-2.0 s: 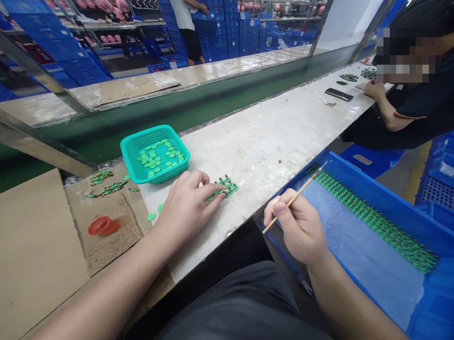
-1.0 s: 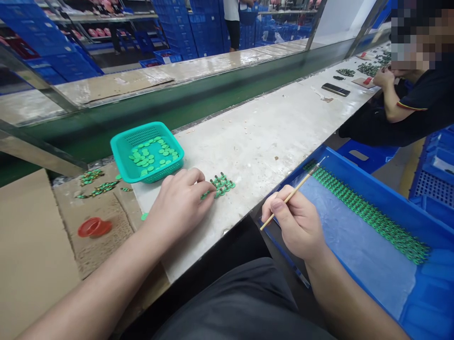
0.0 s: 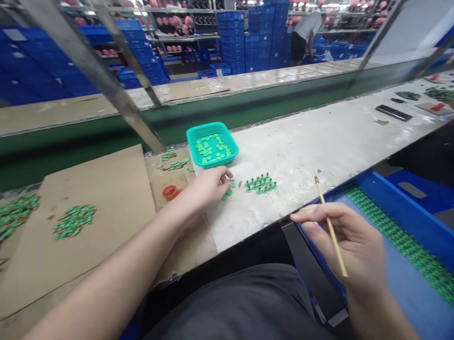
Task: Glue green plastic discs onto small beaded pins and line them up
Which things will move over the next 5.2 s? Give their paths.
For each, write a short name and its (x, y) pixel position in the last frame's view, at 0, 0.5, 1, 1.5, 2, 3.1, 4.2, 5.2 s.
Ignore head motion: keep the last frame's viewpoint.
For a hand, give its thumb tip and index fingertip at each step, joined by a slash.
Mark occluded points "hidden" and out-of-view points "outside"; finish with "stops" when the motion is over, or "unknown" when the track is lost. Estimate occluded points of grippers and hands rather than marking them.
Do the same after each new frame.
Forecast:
thin wooden glue brush: (331, 226) (244, 219) (196, 185) (166, 168) (166, 172) (169, 216) hidden (165, 233)
green plastic disc: hidden (176, 245) (172, 239) (181, 241) (185, 243) (188, 239) (194, 237) (191, 236)
left hand: (226, 186)/(226, 188) (168, 246)/(178, 238) (166, 260)/(173, 249) (168, 267)/(181, 257) (174, 272)/(183, 257) (177, 278)/(184, 262) (188, 284)/(190, 259) (177, 287)/(188, 259)
right hand: (305, 219)/(306, 222) (225, 216)/(214, 217) (179, 193)/(187, 202) (148, 181)/(161, 190) (150, 185)/(164, 196) (155, 222)/(161, 228) unknown

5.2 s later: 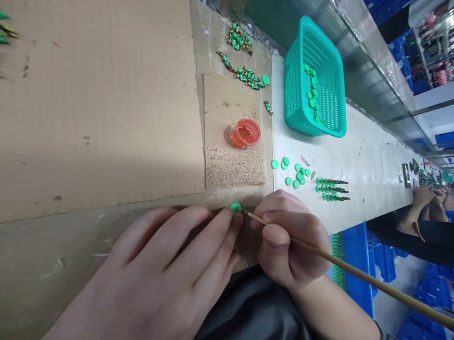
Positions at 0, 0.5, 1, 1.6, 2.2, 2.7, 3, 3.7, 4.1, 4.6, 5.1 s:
thin wooden glue brush: (330, 258) (334, 250) (334, 217) (403, 134) (343, 102) (304, 154) (365, 205) (333, 237) (329, 235) (328, 228) (329, 214)
left hand: (215, 277)/(235, 242) (215, 272)/(236, 238) (217, 274)/(233, 243) (218, 264)/(232, 235) (228, 254)/(236, 228) (223, 259)/(230, 236) (221, 264)/(228, 241) (217, 266)/(230, 239) (217, 268)/(228, 240) (218, 267)/(229, 239) (217, 265)/(232, 236)
right hand: (232, 233)/(244, 234) (274, 222)/(265, 232) (257, 207)/(257, 214) (304, 136)/(296, 150) (269, 105)/(269, 135) (246, 154)/(253, 177) (271, 190)/(275, 206) (259, 221)/(261, 237) (255, 219)/(258, 235) (257, 216)/(260, 230) (259, 216)/(253, 216)

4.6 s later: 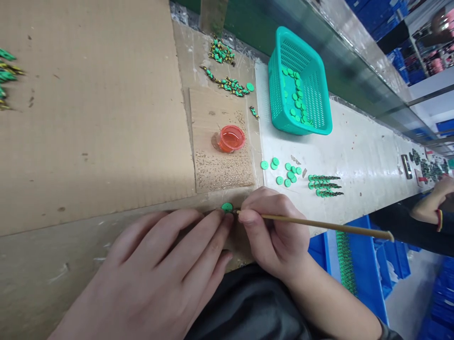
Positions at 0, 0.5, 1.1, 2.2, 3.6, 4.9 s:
thin wooden glue brush: (306, 222) (307, 209) (359, 166) (291, 88) (308, 222) (291, 90)
left hand: (215, 268)/(224, 240) (214, 266)/(227, 237) (214, 263)/(229, 234) (214, 261)/(231, 233) (215, 269)/(226, 237) (212, 259)/(233, 233)
right hand: (242, 215)/(245, 229) (247, 216)/(237, 215) (288, 165)/(287, 182) (233, 114)/(246, 148) (234, 216)/(241, 231) (236, 113)/(245, 142)

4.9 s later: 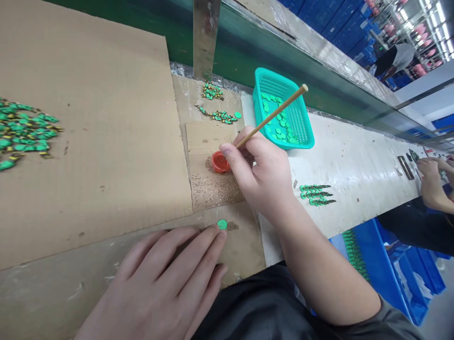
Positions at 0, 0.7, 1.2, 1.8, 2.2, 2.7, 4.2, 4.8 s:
thin wooden glue brush: (264, 123) (300, 217) (291, 224) (315, 252) (288, 293) (288, 270) (313, 316) (299, 249)
green plastic disc: (222, 225) (224, 223) (224, 223) (222, 222) (227, 239) (223, 232) stops
green and gold beaded pin: hidden hidden hidden hidden hidden hidden (261, 329) (227, 235)
left hand: (212, 275)/(230, 248) (209, 278)/(225, 252) (207, 280)/(226, 253) (216, 263)/(232, 233) (219, 266)/(233, 250) unknown
right hand: (223, 144)/(233, 165) (237, 219)/(244, 237) (230, 223)/(236, 239) (260, 221)/(252, 223) (253, 253)/(233, 256) (262, 248)/(241, 244) (263, 320)/(267, 335) (295, 234)/(281, 219)

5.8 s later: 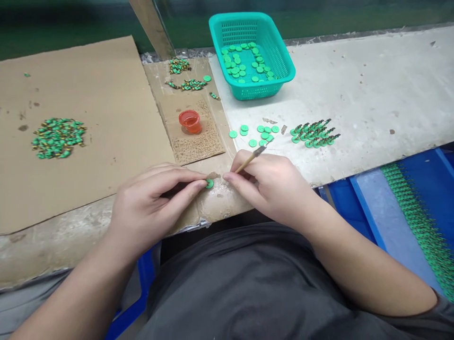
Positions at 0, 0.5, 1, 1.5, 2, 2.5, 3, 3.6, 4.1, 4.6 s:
thin wooden glue brush: (250, 160) (237, 141) (218, 144) (257, 134) (234, 156) (221, 173) (284, 173) (278, 183) (283, 168) (256, 155)
green plastic disc: (209, 183) (211, 183) (211, 183) (211, 184) (208, 188) (209, 190) (209, 193) (211, 205) (233, 188) (235, 190)
green and gold beaded pin: (207, 179) (208, 182) (208, 182) (209, 182) (207, 184) (204, 187) (202, 189) (201, 195) (230, 188) (234, 189)
left hand: (205, 181)/(207, 184) (204, 179)/(206, 179) (203, 180)/(206, 182) (203, 181)/(208, 182) (202, 183)/(206, 186) (201, 186)/(204, 191) (199, 187)/(200, 187) (203, 186)/(201, 194) (227, 191)/(233, 183) (229, 189)/(230, 192)
right hand: (223, 175)/(230, 183) (201, 173)/(211, 188) (198, 177)/(204, 189) (215, 165)/(222, 179) (195, 180)/(206, 193) (192, 186)/(200, 197) (235, 186)/(248, 200) (240, 195)/(247, 211) (249, 180)/(252, 192) (223, 182)/(240, 195)

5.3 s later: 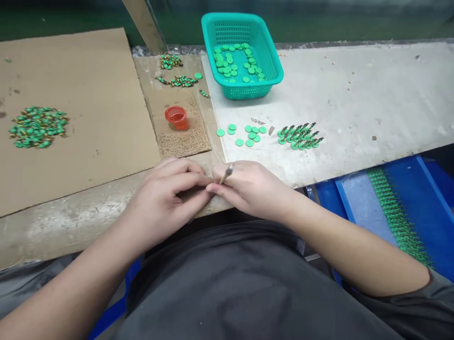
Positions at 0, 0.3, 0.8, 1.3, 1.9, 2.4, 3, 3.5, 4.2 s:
thin wooden glue brush: (224, 177) (301, 149) (409, 188) (413, 169) (353, 181) (351, 189) (265, 148) (198, 58) (174, 61)
green plastic disc: (216, 187) (215, 187) (275, 155) (281, 136) hidden hidden hidden hidden hidden
green and gold beaded pin: (214, 186) (213, 185) (273, 151) (282, 129) hidden hidden hidden hidden hidden
left hand: (213, 186)/(211, 192) (213, 190)/(218, 183) (271, 148)/(264, 153) (277, 112)/(271, 116) (263, 133)/(255, 122) (225, 156)/(219, 161) (177, 184)/(190, 180) (168, 205)/(188, 199) (171, 213)/(192, 203)
right hand: (206, 185)/(218, 197) (249, 172)/(257, 186) (391, 191)/(386, 178) (387, 162)/(385, 171) (335, 170)/(322, 183) (318, 182)/(319, 195) (234, 147)/(247, 162) (157, 85)/(174, 103) (149, 89)/(166, 107)

